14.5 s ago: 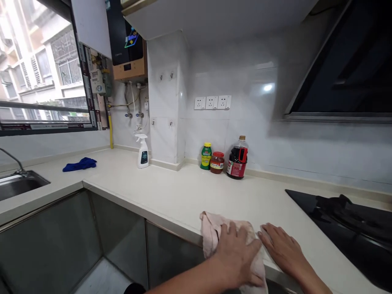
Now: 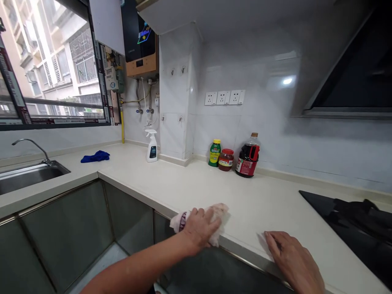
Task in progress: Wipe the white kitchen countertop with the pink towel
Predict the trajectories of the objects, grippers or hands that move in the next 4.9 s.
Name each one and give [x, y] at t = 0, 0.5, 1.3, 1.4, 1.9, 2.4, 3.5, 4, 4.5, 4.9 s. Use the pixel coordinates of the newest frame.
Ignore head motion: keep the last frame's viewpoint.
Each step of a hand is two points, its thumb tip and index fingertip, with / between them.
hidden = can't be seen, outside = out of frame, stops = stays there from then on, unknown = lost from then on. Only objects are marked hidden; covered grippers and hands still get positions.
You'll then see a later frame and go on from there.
pink towel: [200, 223] [249, 249] [218, 270] [222, 272] [230, 251] [216, 231] outside [209, 227] [257, 252] outside
left hand: [210, 247]/[219, 219] [267, 289]/[276, 246] [225, 275]/[220, 241] [225, 273]/[224, 256] [219, 219]/[215, 207] [190, 193]/[189, 193] stops
right hand: [270, 239]/[265, 238] [277, 238]/[274, 239] [233, 259]/[228, 258] [232, 258]/[229, 256] [239, 220]/[240, 217] [203, 239]/[200, 212] outside/[321, 276] [193, 231]/[195, 217] [244, 251]/[242, 237] [341, 293]/[330, 272]

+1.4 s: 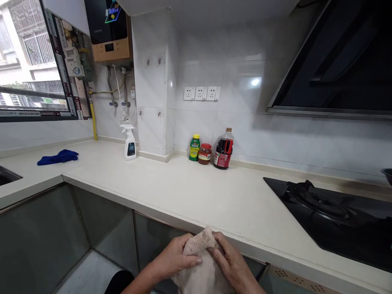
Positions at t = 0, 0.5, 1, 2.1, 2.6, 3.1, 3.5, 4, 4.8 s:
pink towel: [201, 263] [207, 242] [196, 224] [299, 265] [189, 222] [231, 238] [301, 271] [272, 251] [280, 253]
left hand: [203, 265]/[202, 248] [197, 213]/[194, 202] [170, 190]/[169, 190] [170, 188]/[170, 192] [170, 187]/[170, 193] [168, 188]/[167, 191] [170, 189]/[170, 192] [187, 199]/[187, 197] [206, 212]/[206, 207]
right hand: [209, 249]/[207, 247] [215, 211]/[216, 209] [184, 234]/[180, 209] [289, 271]/[278, 247] [174, 228]/[176, 214] [220, 238]/[219, 226] [291, 258]/[284, 243] [261, 251]/[235, 230] [269, 255]/[247, 238]

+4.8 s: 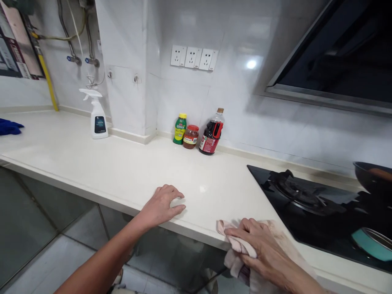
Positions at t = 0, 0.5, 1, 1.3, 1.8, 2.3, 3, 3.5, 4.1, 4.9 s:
pink towel: [257, 252] [240, 249] [257, 254] [214, 242] [229, 250] [239, 250] [230, 251] [269, 238] [244, 213] [235, 186]
left hand: [183, 206]/[184, 200] [181, 205]/[182, 199] [184, 204]/[184, 198] [180, 192]/[182, 195] [173, 186]/[179, 192] [174, 187]/[181, 193] [170, 184]/[176, 190] [173, 186]/[176, 192] [175, 188]/[177, 191] [173, 185]/[174, 188]
right hand: [245, 253]/[225, 234] [229, 250]/[210, 230] [244, 258]/[224, 234] [199, 238]/[179, 221] [215, 249]/[197, 230] [222, 250]/[209, 229] [206, 239]/[202, 228] [269, 201]/[274, 191] [228, 196]/[234, 186] [226, 177]/[229, 170]

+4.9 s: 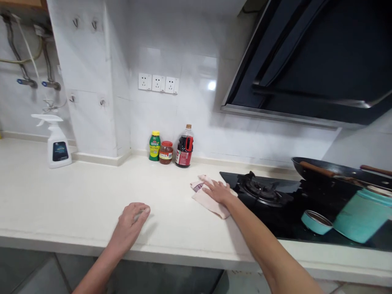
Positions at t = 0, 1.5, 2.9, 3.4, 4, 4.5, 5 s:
pink towel: [212, 197] [290, 256] [314, 268] [193, 246] [181, 265] [224, 254] [181, 259]
left hand: [148, 209]/[150, 212] [156, 216]/[155, 214] [157, 218]/[156, 215] [157, 218]/[155, 215] [189, 281]/[190, 239] [238, 272]/[246, 258] [185, 282]/[191, 257]
right hand: [202, 190]/[204, 182] [291, 260]/[290, 252] [314, 279]/[308, 255] [194, 268]/[185, 243] [212, 269]/[203, 246] [248, 227]/[247, 226] [243, 232]/[245, 233]

